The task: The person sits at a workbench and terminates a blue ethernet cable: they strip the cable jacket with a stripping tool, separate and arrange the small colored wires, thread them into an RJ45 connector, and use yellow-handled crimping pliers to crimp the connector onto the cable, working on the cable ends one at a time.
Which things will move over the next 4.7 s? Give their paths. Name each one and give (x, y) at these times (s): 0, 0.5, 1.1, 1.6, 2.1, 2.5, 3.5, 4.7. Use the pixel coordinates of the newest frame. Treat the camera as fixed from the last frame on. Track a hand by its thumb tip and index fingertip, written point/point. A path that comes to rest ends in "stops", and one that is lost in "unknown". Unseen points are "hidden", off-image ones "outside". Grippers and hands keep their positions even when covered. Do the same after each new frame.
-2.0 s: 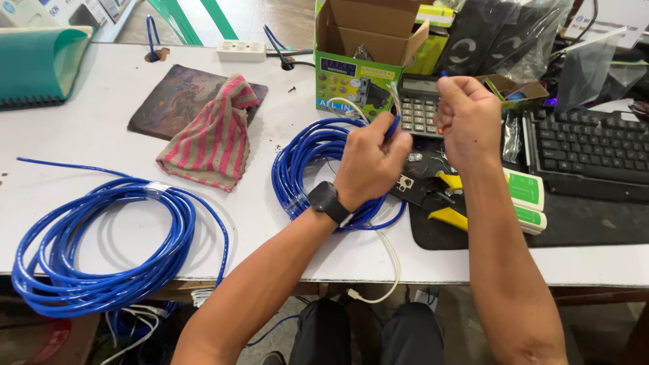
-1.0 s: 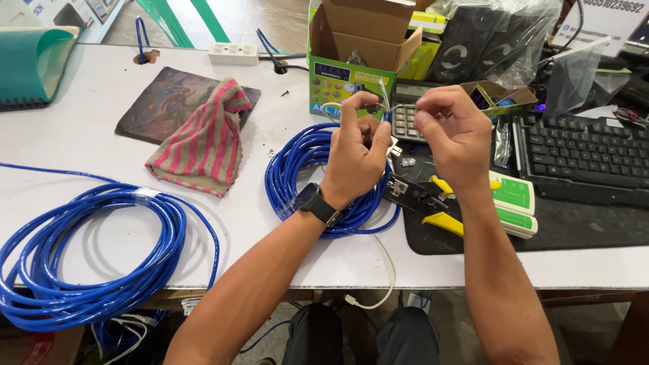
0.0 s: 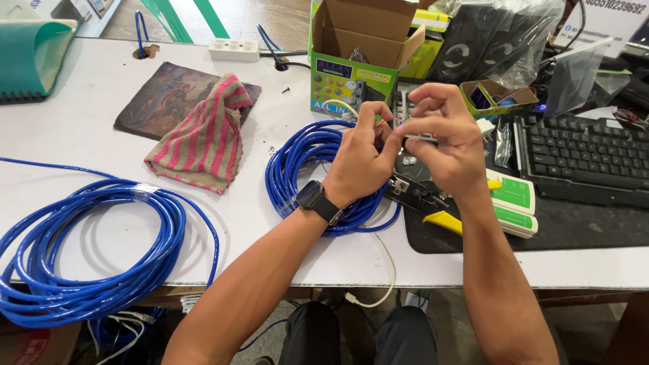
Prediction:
yellow-handled crimping pliers: (430, 199) (430, 199) (430, 199) (430, 199) (430, 199) (430, 199) (430, 204) (491, 127)
left hand: (402, 134)/(388, 118) (401, 143)/(391, 129) (389, 133)/(379, 117) (387, 129)/(387, 95) (388, 125)/(383, 105) (397, 136)/(393, 118) (399, 137)/(388, 125) (388, 151)/(393, 141)
right hand: (411, 145)/(402, 126) (440, 148)/(442, 74) (409, 127)/(409, 103) (396, 133)/(400, 124) (403, 131)/(405, 126) (436, 117)/(422, 100) (414, 207)/(416, 153) (466, 166)/(489, 99)

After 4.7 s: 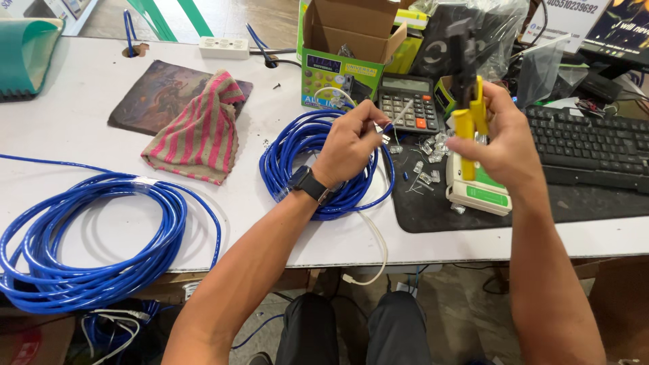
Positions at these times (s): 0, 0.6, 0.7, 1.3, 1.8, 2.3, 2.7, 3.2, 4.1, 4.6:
yellow-handled crimping pliers: (467, 106) (390, 124) (388, 127) (388, 130) (388, 128) (422, 112) (446, 134) (467, 163) stops
left hand: (379, 133)/(383, 125) (383, 139)/(386, 127) (383, 136)/(386, 128) (383, 136)/(387, 128) (384, 136)/(388, 125) (378, 134)/(369, 115) (378, 129)/(376, 109) (384, 131)/(386, 115) (382, 117)/(381, 93) (380, 114)/(382, 93)
right hand: (448, 143)/(464, 84) (387, 163)/(413, 102) (387, 164)/(416, 104) (391, 167)/(413, 114) (389, 163)/(410, 114) (405, 142)/(418, 109) (448, 171)/(464, 123) (478, 195)/(484, 149) (399, 89)/(390, 95) (386, 123)/(386, 123)

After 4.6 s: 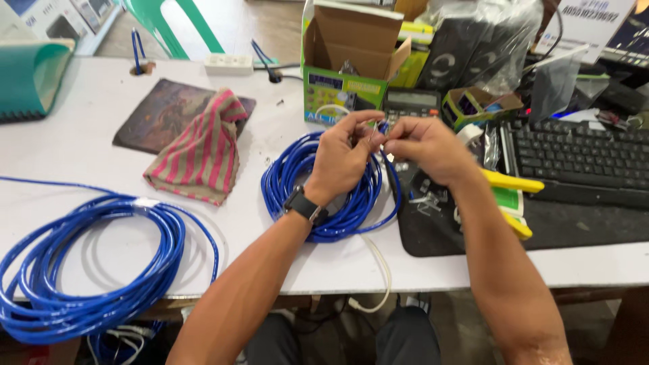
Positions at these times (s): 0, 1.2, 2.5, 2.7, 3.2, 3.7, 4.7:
left hand: (380, 139)/(382, 117) (373, 127)/(373, 116) (386, 148)/(389, 140) (376, 135)/(378, 121) (365, 128)/(367, 115) (371, 132)/(370, 121) (376, 136)/(377, 124)
right hand: (387, 147)/(387, 147) (408, 118)/(392, 113) (409, 131)/(411, 114) (393, 138)/(400, 128) (386, 131)/(398, 118) (384, 134)/(377, 124) (387, 136)/(389, 130)

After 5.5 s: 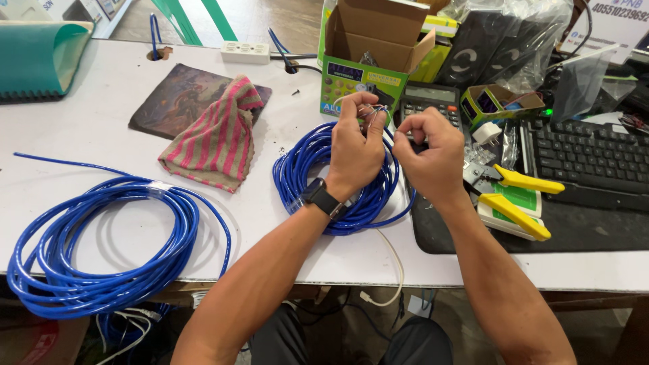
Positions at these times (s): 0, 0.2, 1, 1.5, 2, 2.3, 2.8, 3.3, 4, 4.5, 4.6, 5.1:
coiled blue ethernet cable: (336, 177) (336, 178) (339, 179) (338, 179) (337, 178) (338, 178) (338, 179) (337, 179) (342, 178) (348, 180) stops
left hand: (383, 114)/(374, 100) (381, 113)/(378, 99) (392, 123)/(395, 118) (375, 109)/(376, 110) (392, 125)/(391, 112) (398, 123)/(391, 110) (402, 123)/(392, 100) (396, 123)/(387, 101) (388, 123)/(389, 105) (381, 111)/(379, 111) (381, 114)/(378, 115) (377, 106)/(377, 109)
right hand: (400, 136)/(406, 131) (395, 135)/(414, 106) (400, 132)/(403, 124) (398, 145)/(405, 146) (403, 124)/(409, 119) (399, 128)/(413, 130) (426, 130)/(439, 123) (397, 134)/(396, 118) (415, 119)/(413, 115) (413, 126)/(405, 126) (412, 125)/(404, 125) (404, 129)/(392, 136)

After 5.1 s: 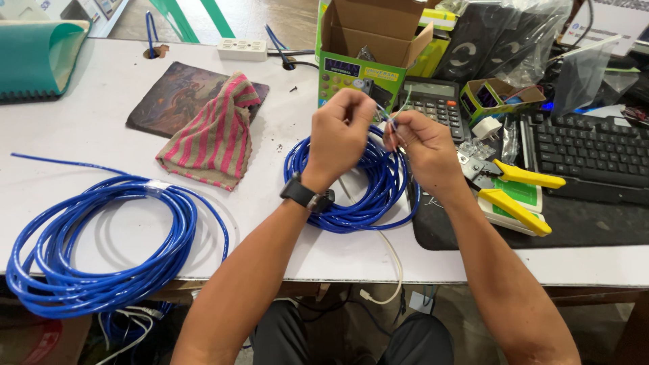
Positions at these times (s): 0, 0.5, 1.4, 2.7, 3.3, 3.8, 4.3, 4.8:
left hand: (372, 102)/(372, 105) (369, 99)/(372, 109) (377, 110)/(371, 90) (389, 121)/(388, 111) (383, 126)/(382, 112) (385, 123)/(384, 122) (381, 118)/(370, 131) (379, 111)/(375, 136)
right hand: (400, 125)/(388, 132) (401, 124)/(389, 129) (404, 122)/(394, 121) (402, 126)/(389, 128) (408, 125)/(397, 121) (405, 129)/(391, 125) (391, 141)/(382, 142) (400, 134)/(388, 132)

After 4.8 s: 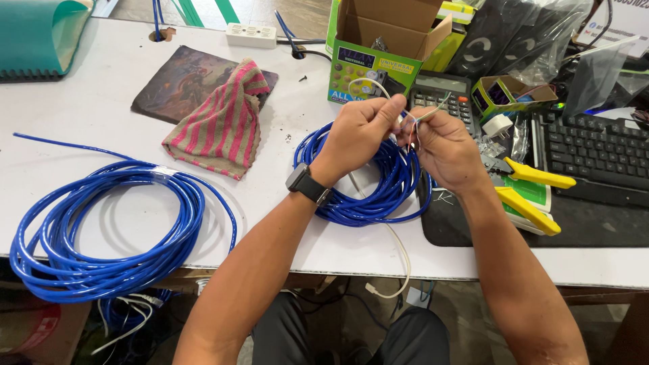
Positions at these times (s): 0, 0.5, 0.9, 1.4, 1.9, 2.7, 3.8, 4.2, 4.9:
left hand: (401, 102)/(394, 128) (395, 113)/(380, 122) (391, 109)/(392, 115) (397, 109)/(399, 93) (402, 110)/(395, 110) (404, 105)/(401, 98) (403, 115)/(397, 110) (398, 122)/(399, 132) (401, 112)/(399, 109)
right hand: (420, 127)/(408, 124) (420, 127)/(410, 123) (414, 134)/(402, 133) (430, 111)/(421, 109) (419, 122)/(410, 114) (420, 120)/(411, 111) (416, 121)/(405, 117) stops

